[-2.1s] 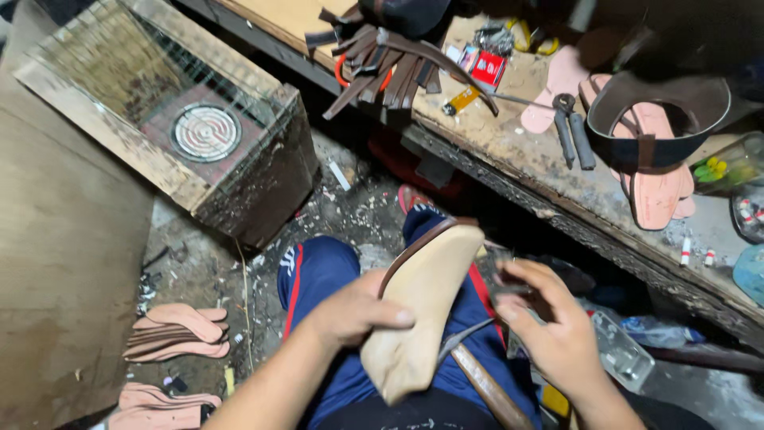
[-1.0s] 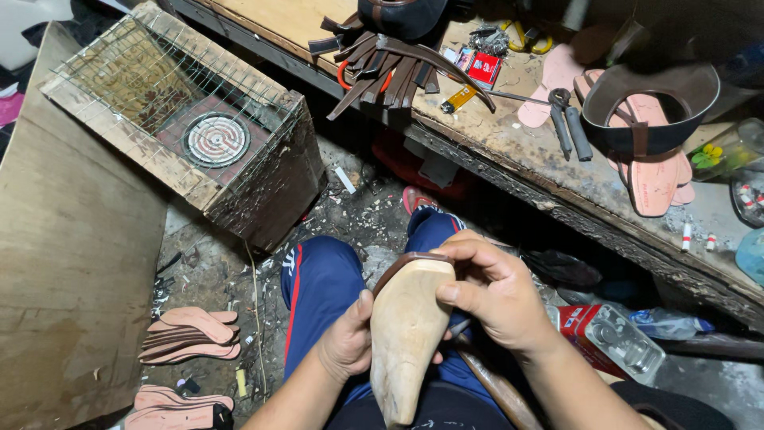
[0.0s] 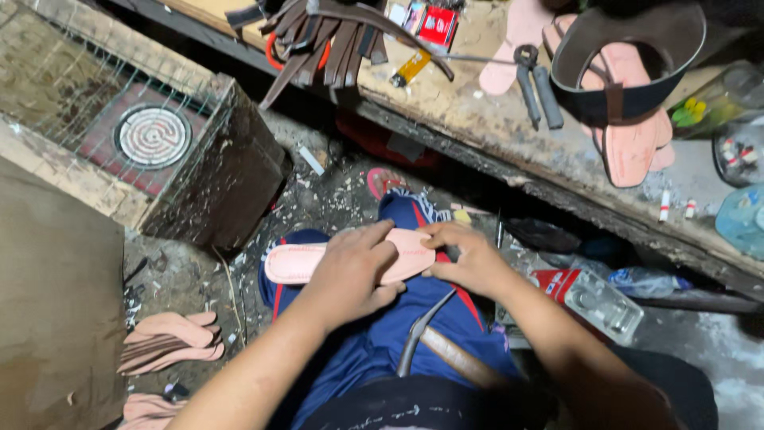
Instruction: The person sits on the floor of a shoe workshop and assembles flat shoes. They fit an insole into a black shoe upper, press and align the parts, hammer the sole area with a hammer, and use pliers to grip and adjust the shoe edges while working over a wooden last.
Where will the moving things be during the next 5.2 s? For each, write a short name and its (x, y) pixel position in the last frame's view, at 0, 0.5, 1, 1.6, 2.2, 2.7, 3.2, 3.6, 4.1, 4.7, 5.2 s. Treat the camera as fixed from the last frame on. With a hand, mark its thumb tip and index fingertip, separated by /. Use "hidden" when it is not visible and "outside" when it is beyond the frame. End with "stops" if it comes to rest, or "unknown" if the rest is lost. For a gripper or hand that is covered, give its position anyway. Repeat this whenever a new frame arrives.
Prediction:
wooden-handled cobbler's hammer: (454, 354) (454, 354) (454, 354) (454, 354) (454, 354) (454, 354) (463, 344) (465, 295) (463, 282) (478, 294) (491, 296)
left hand: (398, 292)/(393, 252) (402, 280)/(410, 241) (401, 276)/(408, 236) (398, 267)/(401, 248) (399, 267)/(397, 242) (399, 257)/(402, 251) (403, 256)/(401, 254) (400, 256)/(400, 253) (404, 266)/(399, 254) (404, 286)/(393, 231) (403, 286)/(390, 247)
right hand: (432, 273)/(430, 248) (490, 153)/(489, 146) (503, 98)/(510, 99) (438, 248)/(430, 240) (417, 252)/(414, 245) (417, 261)/(405, 248) (471, 377)/(481, 354) (456, 312)/(461, 281) (456, 306)/(465, 279) (457, 307)/(462, 273) (470, 306)/(476, 291)

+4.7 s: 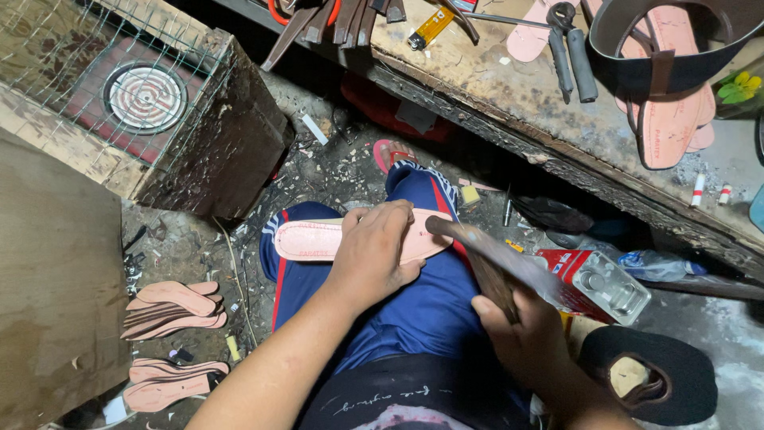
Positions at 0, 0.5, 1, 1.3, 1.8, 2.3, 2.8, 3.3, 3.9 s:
wooden-handled cobbler's hammer: (493, 277) (505, 279) (476, 264) (442, 219) (446, 200) (468, 242) (474, 274) (475, 260) (486, 286)
left hand: (418, 269)/(409, 211) (418, 269)/(406, 228) (418, 268)/(409, 229) (422, 264)/(408, 220) (414, 245)/(414, 229) (419, 237)/(419, 235) (416, 238)/(417, 235) (420, 270)/(414, 231) (420, 267)/(408, 216)
right hand: (475, 294)/(481, 257) (488, 292)/(493, 275) (467, 294)/(482, 268) (423, 246)/(446, 226) (431, 237)/(440, 219) (457, 270)/(464, 244) (470, 300)/(485, 274) (477, 293)/(492, 251) (469, 307)/(471, 287)

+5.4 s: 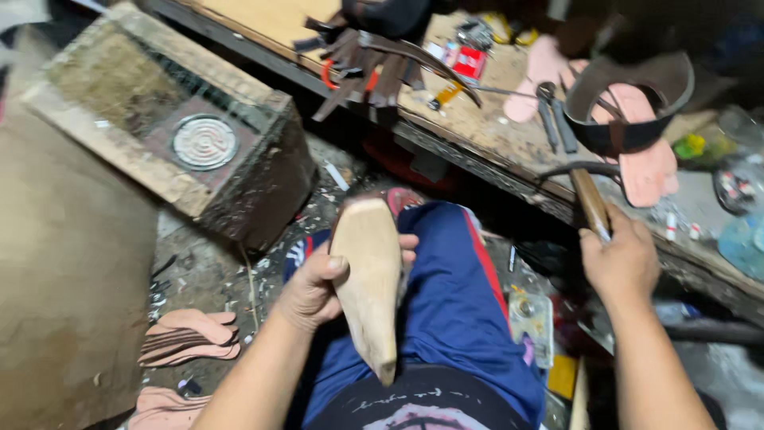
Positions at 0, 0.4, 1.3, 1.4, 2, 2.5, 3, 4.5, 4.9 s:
wooden shoe last with pink insole: (369, 284) (344, 296) (397, 225) (398, 228) (131, 229) (152, 221) (174, 156) (144, 288) (349, 269)
left hand: (340, 268)/(390, 220) (281, 257)/(364, 234) (337, 248)/(359, 247) (344, 269)/(359, 250) (131, 282)/(139, 264) (143, 226)/(150, 224) (161, 187)/(167, 188) (135, 322)/(175, 303) (287, 315)/(309, 275)
right hand: (585, 233)/(609, 203) (570, 222)/(601, 199) (434, 161)/(437, 165) (437, 171)/(440, 176) (457, 250)/(464, 238) (436, 226)/(446, 221) (442, 215)/(451, 212) (443, 238)/(453, 236) (428, 244)/(424, 225)

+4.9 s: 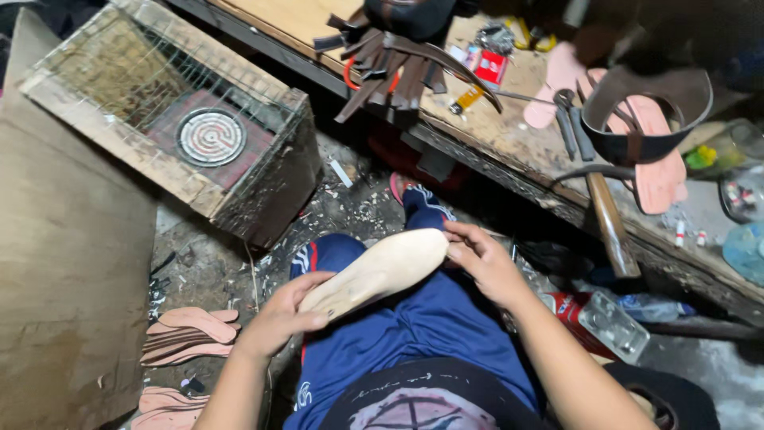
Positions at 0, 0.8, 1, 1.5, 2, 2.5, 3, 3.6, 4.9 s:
wooden shoe last with pink insole: (376, 274) (390, 263) (393, 261) (411, 253) (375, 256) stops
black shoe upper with brown trim: (646, 115) (653, 109) (648, 107) (636, 90) (427, 207) (404, 219) (398, 229) (97, 265) (190, 160)
left hand: (320, 321)/(336, 280) (350, 264)/(337, 231) (357, 256)/(341, 220) (421, 257)/(414, 219) (336, 242)/(358, 227) (323, 269)/(322, 230) (323, 267)/(322, 243) (123, 300)/(138, 301) (164, 183)/(175, 191)
right hand: (455, 249)/(449, 230) (649, 144)/(653, 133) (659, 148)/(666, 136) (614, 168)/(616, 161) (525, 199)/(530, 165) (483, 225)/(476, 212) (473, 225)/(463, 208) (450, 291)/(449, 283) (427, 279)/(435, 272)

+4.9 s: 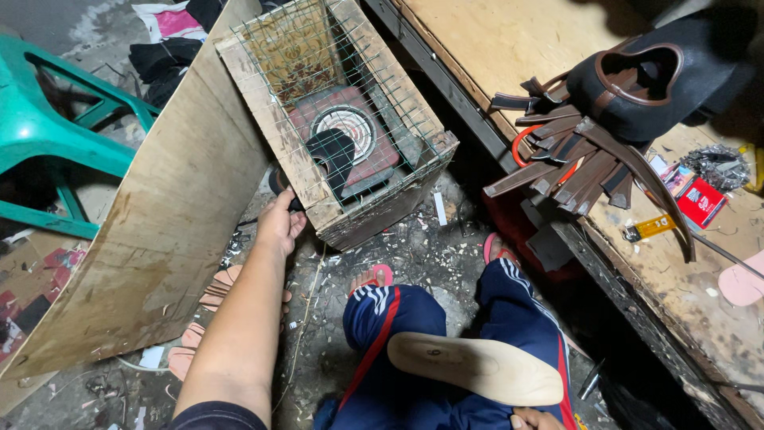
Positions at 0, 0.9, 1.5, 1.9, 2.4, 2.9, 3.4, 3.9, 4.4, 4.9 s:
wooden shoe last with pink insole: (475, 368) (475, 368) (475, 368) (475, 368) (475, 368) (475, 368) (475, 368) (469, 373) (489, 389) (496, 393)
black shoe upper with brown trim: (322, 165) (328, 159) (334, 139) (302, 150) (326, 258) (495, 376) (486, 382) (485, 377) (505, 396) (512, 398)
left hand: (292, 180)/(297, 189) (295, 181)/(299, 186) (306, 152)/(315, 152) (264, 173)/(282, 184) (255, 310)/(296, 285) (390, 369)/(400, 340) (398, 345)/(397, 345) (400, 345)/(401, 355) (417, 358)/(424, 347) (432, 364)/(435, 349)
right hand: (498, 393)/(509, 387) (503, 397)/(513, 388) (497, 392)/(503, 382) (499, 397)/(503, 387) (534, 388)/(508, 388) (592, 383)/(590, 367) (585, 395)/(585, 386) (573, 391)/(572, 395) (600, 420)/(598, 415) (598, 423)/(599, 421)

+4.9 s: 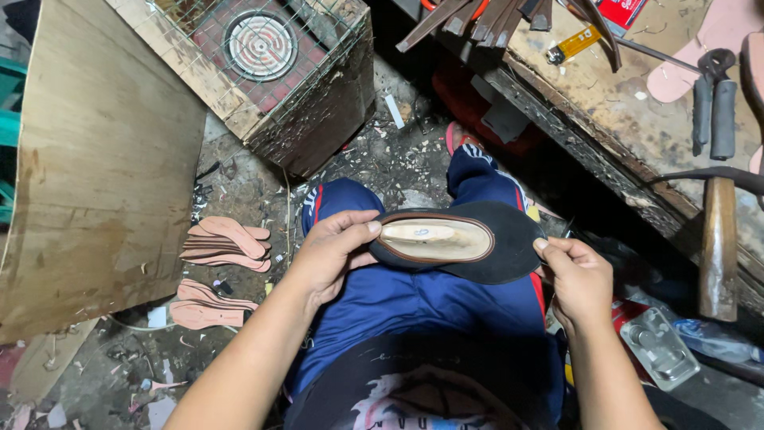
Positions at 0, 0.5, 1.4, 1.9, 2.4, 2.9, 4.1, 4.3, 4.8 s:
wooden shoe last with pink insole: (442, 240) (443, 241) (500, 305) (462, 326) (428, 261) (376, 208) (339, 208) (368, 233) (451, 273)
black shoe upper with brown trim: (457, 241) (457, 242) (511, 269) (472, 278) (425, 234) (381, 212) (335, 217) (370, 231) (455, 253)
left hand: (372, 225)/(377, 216) (368, 227)/(376, 215) (429, 318)/(457, 270) (499, 211)/(486, 181) (413, 134)/(420, 141) (330, 149)/(349, 149) (358, 216)/(323, 204) (406, 257)/(368, 232) (455, 294)/(456, 228)
right hand: (541, 244)/(542, 242) (540, 244)/(542, 243) (598, 170)/(597, 164) (498, 181)/(489, 158) (495, 150)/(491, 123) (453, 264)/(442, 270) (407, 246)/(408, 185) (424, 270)/(444, 191) (479, 272)/(505, 211)

